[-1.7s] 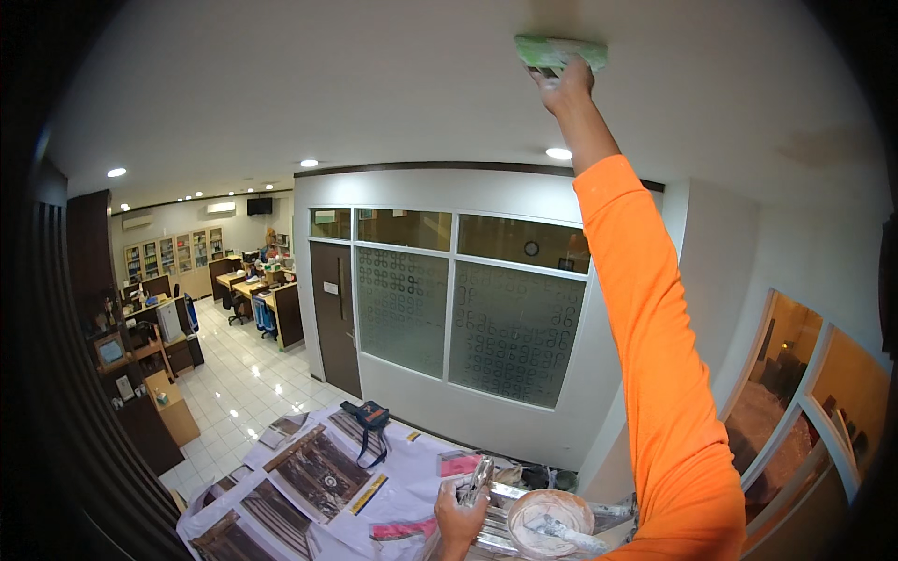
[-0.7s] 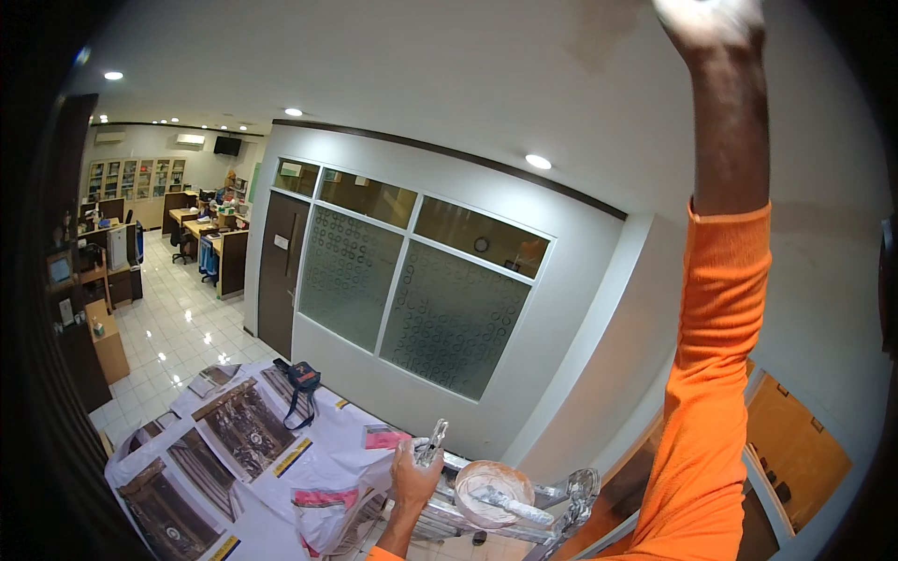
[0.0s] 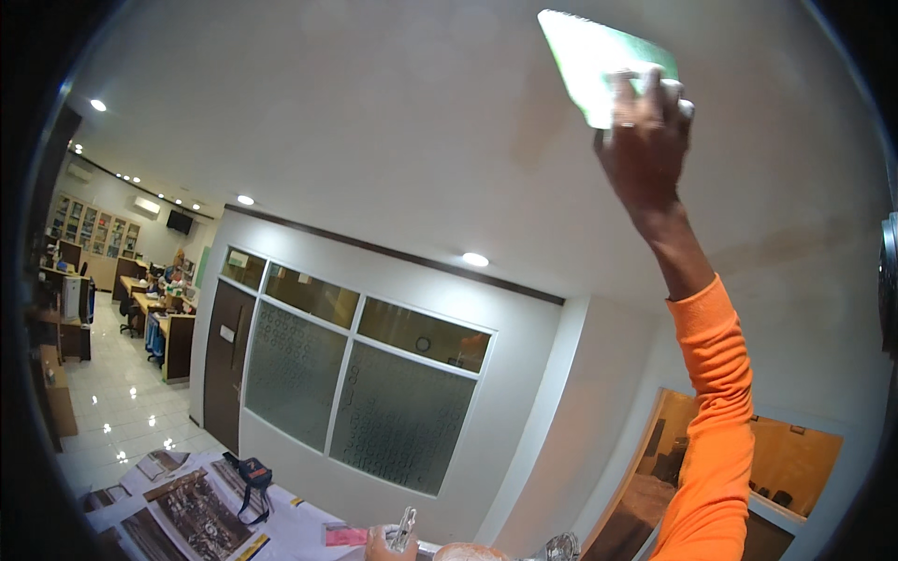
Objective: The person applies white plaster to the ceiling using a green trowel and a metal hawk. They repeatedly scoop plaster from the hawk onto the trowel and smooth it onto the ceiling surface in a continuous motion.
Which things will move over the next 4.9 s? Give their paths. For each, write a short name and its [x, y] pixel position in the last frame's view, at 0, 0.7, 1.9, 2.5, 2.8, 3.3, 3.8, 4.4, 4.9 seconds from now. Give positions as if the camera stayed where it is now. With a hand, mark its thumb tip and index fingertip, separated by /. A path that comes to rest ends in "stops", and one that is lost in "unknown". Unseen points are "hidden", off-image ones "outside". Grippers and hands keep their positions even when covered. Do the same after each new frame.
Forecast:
green plastic trowel: [606, 63] [583, 3] [570, 51] [540, 161] [546, 98] [533, 173] [584, 81] [601, 46] [549, 57]
left hand: [413, 537]/[399, 531] [415, 539]/[399, 531] [410, 537]/[393, 528] [408, 536]/[390, 524] [406, 540]/[388, 528] [406, 536]/[393, 529] [407, 538]/[392, 529] [393, 545]/[386, 539] [400, 534]/[390, 526]
right hand: [617, 96]/[615, 71] [555, 46]/[538, 2] [545, 79]/[535, 36] [516, 179]/[515, 146] [523, 114]/[512, 79] [513, 191]/[500, 160] [574, 93]/[544, 50] [574, 62]/[543, 25] [564, 37]/[546, 1]

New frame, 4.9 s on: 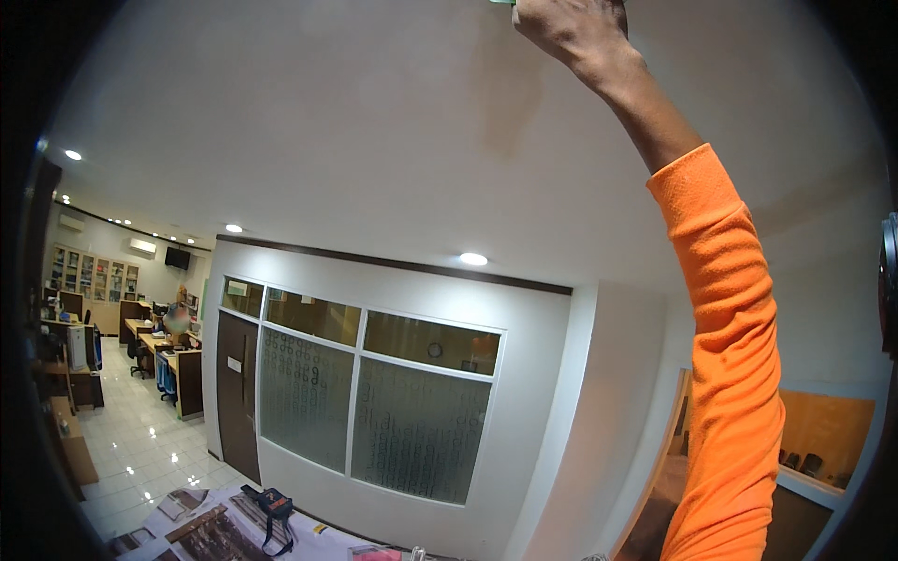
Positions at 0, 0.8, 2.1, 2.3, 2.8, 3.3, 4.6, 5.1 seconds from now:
green plastic trowel: [502, 1] [516, 155] [579, 127] [537, 172] [502, 155] [448, 61] [509, 143] [486, 52]
right hand: outside [497, 177]/[490, 139] [592, 136]/[573, 120] [574, 180]/[563, 165] [517, 152]/[516, 147] [495, 48]/[482, 59] [547, 145]/[533, 137] [528, 46]/[516, 54]

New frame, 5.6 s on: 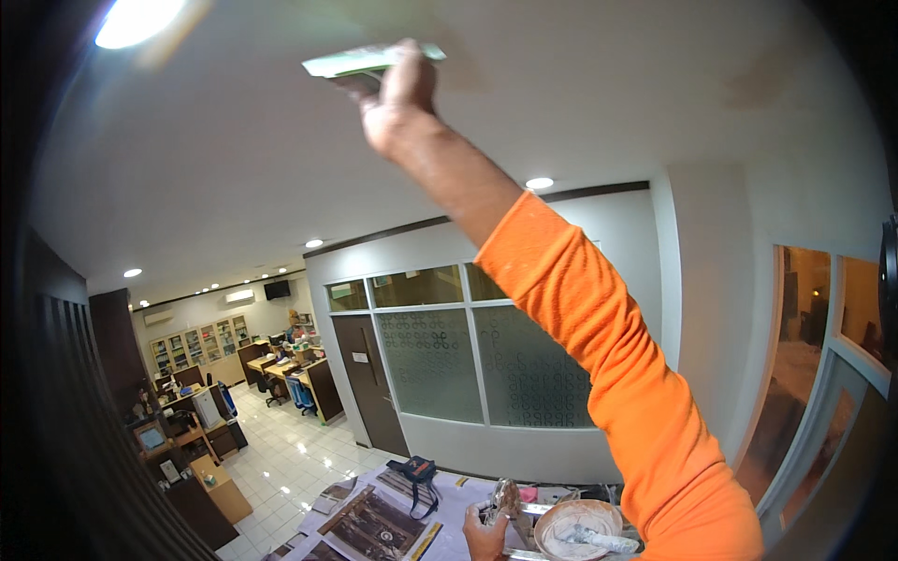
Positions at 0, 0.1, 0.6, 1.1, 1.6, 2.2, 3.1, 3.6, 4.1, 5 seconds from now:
green plastic trowel: [369, 60] [385, 60] [480, 36] [403, 54] [296, 14] [498, 130] [514, 105] [466, 105] [502, 73] [537, 77]
right hand: [407, 42]/[386, 40] [428, 50]/[402, 44] [501, 17]/[476, 12] [407, 41]/[408, 37] [292, 22]/[303, 11] [513, 126]/[509, 122] [525, 98]/[522, 92] [474, 103]/[479, 95] [500, 55]/[493, 49] [532, 78]/[521, 72]

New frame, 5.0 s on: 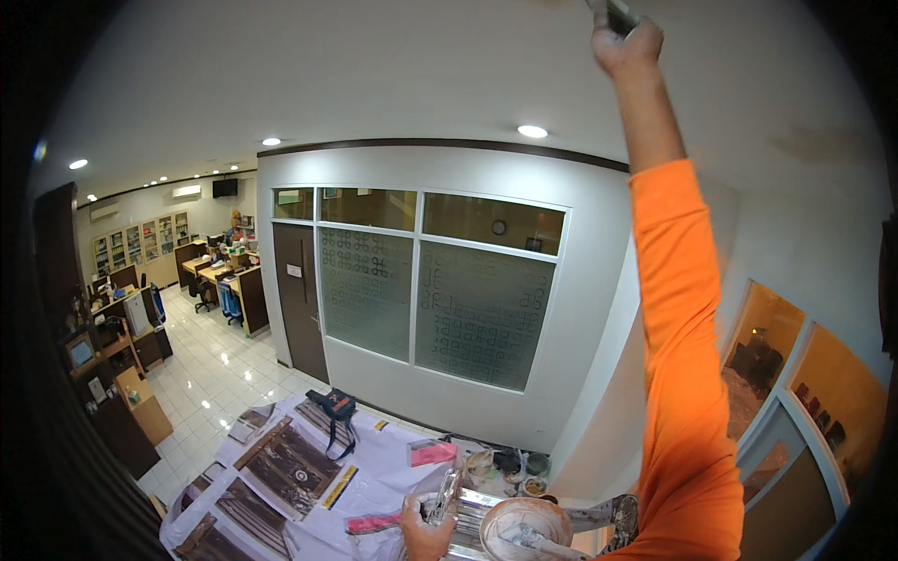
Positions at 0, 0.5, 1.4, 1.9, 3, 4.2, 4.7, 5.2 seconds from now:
green plastic trowel: [616, 14] [533, 10] [550, 51] [517, 6] [539, 11] hidden hidden hidden
left hand: [448, 508]/[434, 501] [448, 508]/[432, 501] [451, 506]/[435, 499] [449, 506]/[434, 498] [449, 509]/[432, 505] [459, 504]/[445, 494] [463, 502]/[451, 494] [466, 508]/[447, 501]
right hand: [611, 12]/[598, 2] [547, 4]/outside [548, 49]/[560, 43] outside [547, 4]/outside unknown

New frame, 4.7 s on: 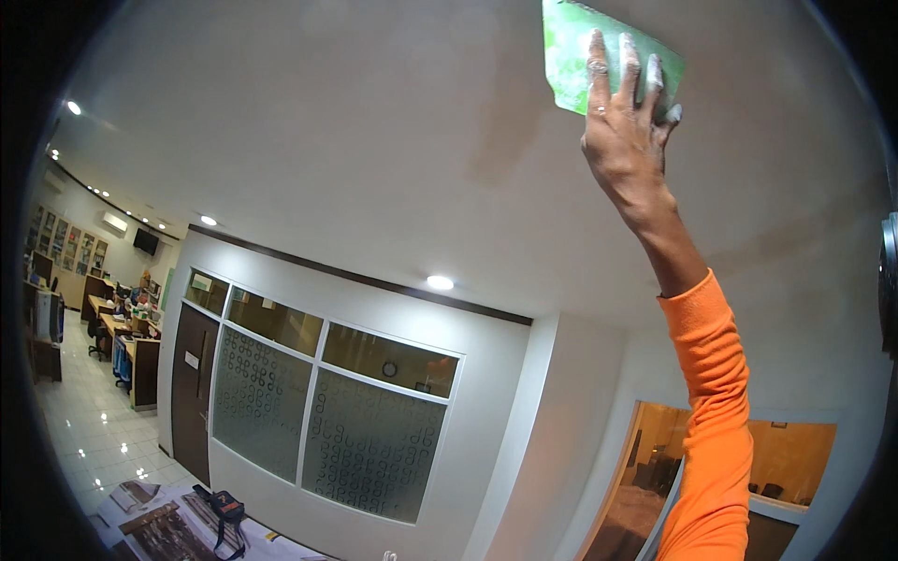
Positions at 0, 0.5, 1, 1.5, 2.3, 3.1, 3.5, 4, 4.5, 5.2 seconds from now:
green plastic trowel: [609, 59] outside outside outside [661, 1] [555, 116] [519, 160] [480, 245] [499, 408] [476, 516]
left hand: outside outside outside outside outside outside outside outside outside [472, 554]/[459, 539]
right hand: [615, 105]/[598, 37] [596, 24]/outside [705, 17]/outside unknown

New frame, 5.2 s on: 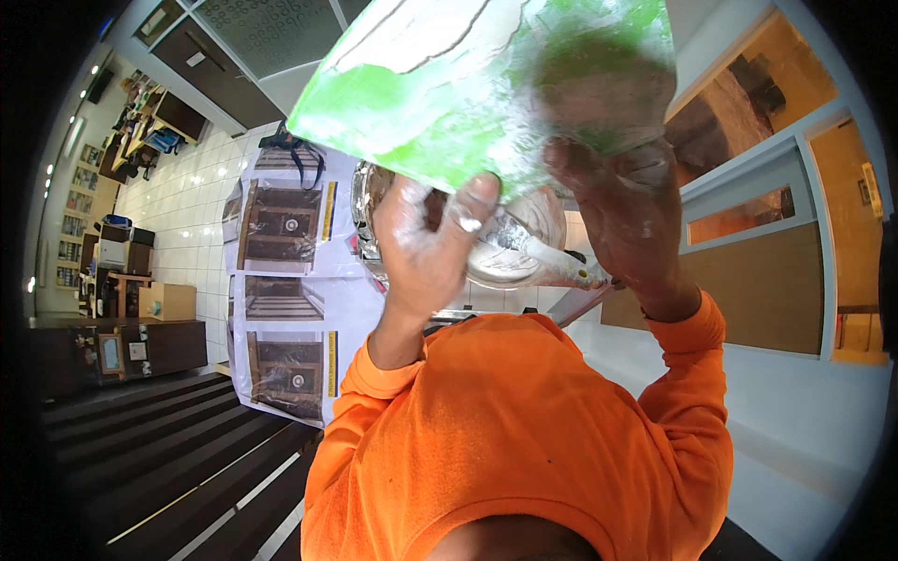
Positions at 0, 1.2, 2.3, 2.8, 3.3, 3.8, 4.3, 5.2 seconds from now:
green plastic trowel: [491, 84] [349, 96] [447, 32] [443, 30] [493, 85] [421, 130] [459, 156] [389, 112]
metal putty knife: [533, 248] [569, 212] [580, 138] [563, 156] [591, 106] [600, 191] [532, 191] [617, 195]
round tub of plaster: [508, 238] [508, 238] [508, 238] [508, 238] [508, 238] [508, 238] [508, 238] [504, 210]
left hand: [480, 194]/[459, 142] [302, 124]/[304, 102] [406, 44]/[386, 30] [387, 36]/[367, 27] [464, 102]/[437, 80] [371, 129]/[367, 121] [438, 169]/[421, 148] [363, 135]/[365, 107]
right hand: [544, 158]/[543, 116] [583, 244]/[587, 188] [601, 199]/[612, 155] [591, 211]/[592, 168] [622, 169]/[615, 127] [619, 246]/[611, 207] [556, 239]/[557, 196] [575, 228]/[598, 216]

